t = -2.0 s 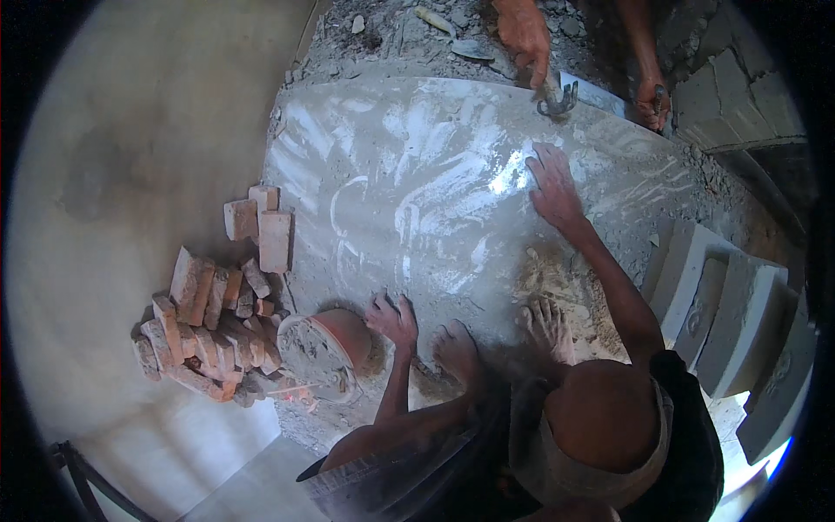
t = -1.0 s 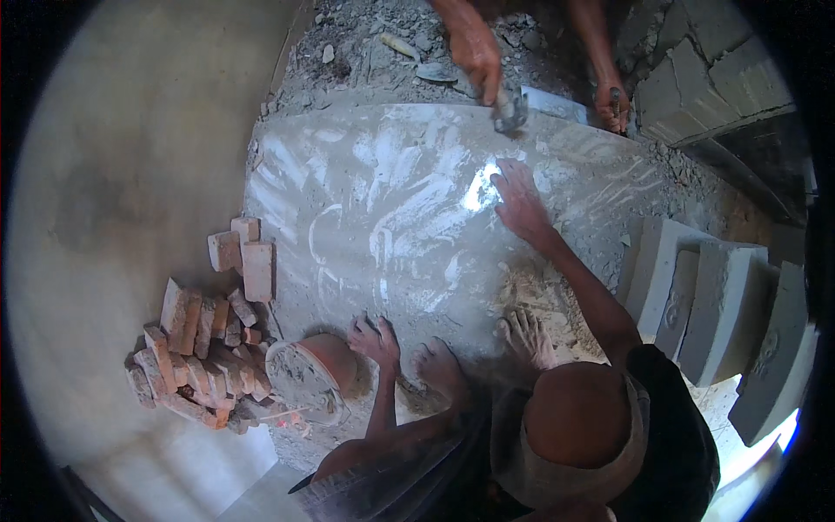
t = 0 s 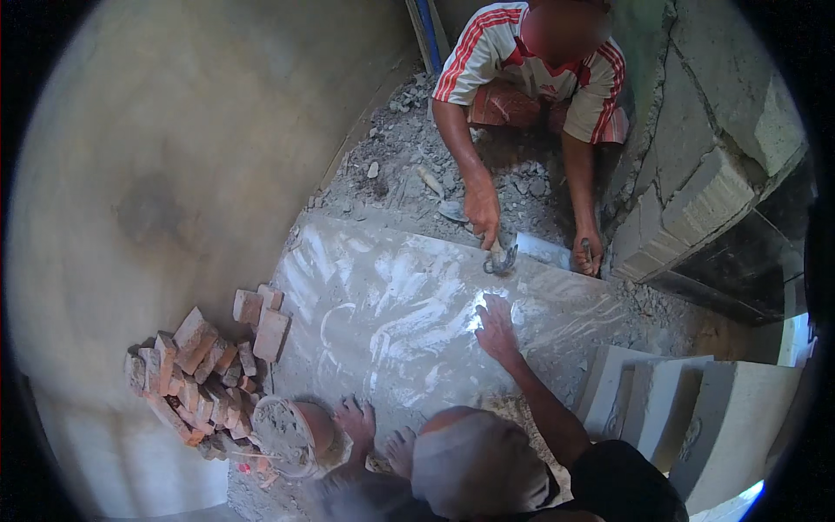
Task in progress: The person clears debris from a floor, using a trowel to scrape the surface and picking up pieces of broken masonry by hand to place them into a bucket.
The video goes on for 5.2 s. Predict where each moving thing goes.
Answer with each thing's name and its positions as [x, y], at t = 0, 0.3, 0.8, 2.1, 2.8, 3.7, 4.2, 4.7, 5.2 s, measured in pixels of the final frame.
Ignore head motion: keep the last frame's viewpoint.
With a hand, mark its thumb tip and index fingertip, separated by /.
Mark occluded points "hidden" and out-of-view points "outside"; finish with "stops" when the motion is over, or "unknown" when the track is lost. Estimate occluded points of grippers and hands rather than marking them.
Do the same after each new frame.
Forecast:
left hand: [368, 404]/[351, 395] [369, 405]/[353, 396] [369, 374]/[357, 367] [382, 314]/[372, 304] [393, 310]/[384, 303] [387, 216]/[377, 213] [429, 227]/[417, 225] [419, 227]/[412, 225] [398, 224]/[391, 222]
right hand: [478, 330]/[481, 309] [482, 329]/[482, 310] [486, 331]/[485, 311] [538, 326]/[544, 300] [548, 325]/[555, 297] stops

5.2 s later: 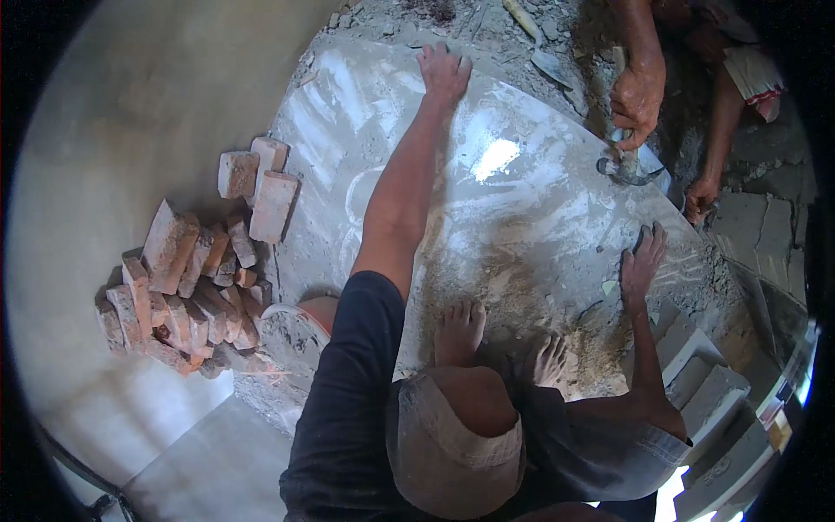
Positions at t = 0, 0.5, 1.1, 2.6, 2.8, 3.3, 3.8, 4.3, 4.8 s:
left hand: [471, 63]/[460, 58] [448, 57]/[432, 47] [455, 62]/[445, 57] [440, 145]/[425, 130] [435, 139]/[419, 126] [434, 141]/[418, 127] [437, 142]/[422, 127] [450, 139]/[435, 125] [432, 142]/[417, 128]
right hand: [629, 250]/[647, 225] [622, 246]/[641, 221] [622, 253]/[644, 229] [618, 248]/[641, 230] [619, 243]/[641, 224] [616, 244]/[639, 224] [618, 247]/[641, 227] [706, 210]/[699, 204] [677, 165]/[664, 160]

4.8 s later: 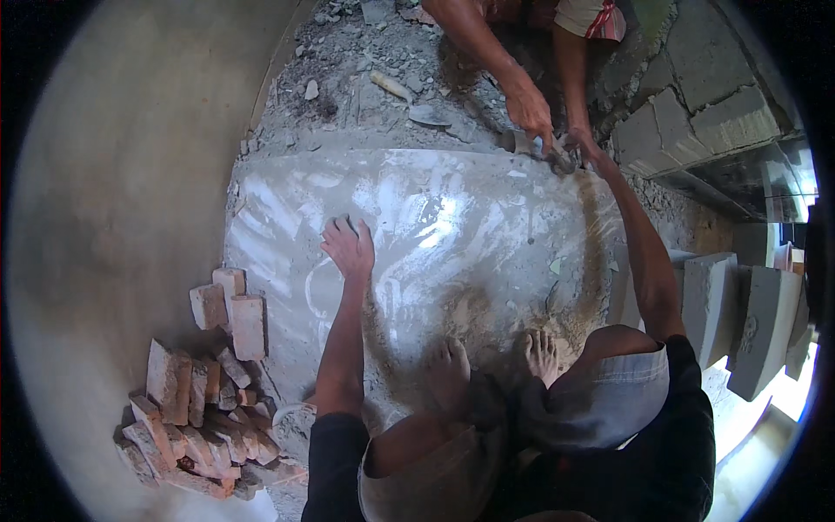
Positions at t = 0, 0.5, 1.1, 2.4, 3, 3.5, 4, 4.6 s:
left hand: [361, 223]/[345, 216] [367, 222]/[352, 217] [368, 221]/[353, 216] [372, 221]/[357, 214] [506, 157]/[491, 145] [189, 103]/[201, 97] [397, 218]/[373, 190] [376, 238]/[354, 220]
right hand: [572, 134]/[561, 137] [574, 154]/[568, 159] [579, 154]/[570, 153] [591, 249]/[603, 224] [596, 238]/[608, 215] [587, 237]/[598, 215] [583, 245]/[597, 223] [583, 245]/[597, 223]

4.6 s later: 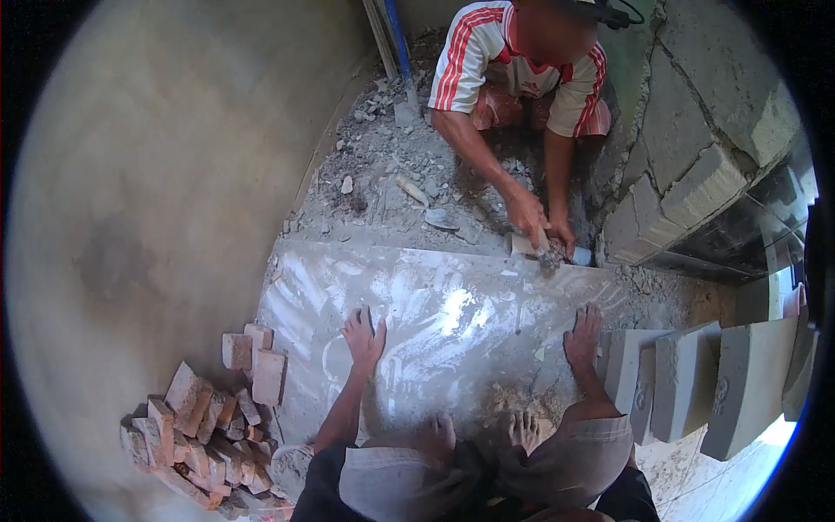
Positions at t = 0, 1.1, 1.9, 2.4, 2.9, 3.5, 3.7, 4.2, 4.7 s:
right hand: [569, 333]/[581, 312] [567, 334]/[580, 312] [568, 334]/[580, 312] [569, 334]/[581, 311] [567, 334]/[580, 312] [658, 225]/[563, 233] outside outside [536, 422]/[530, 381]

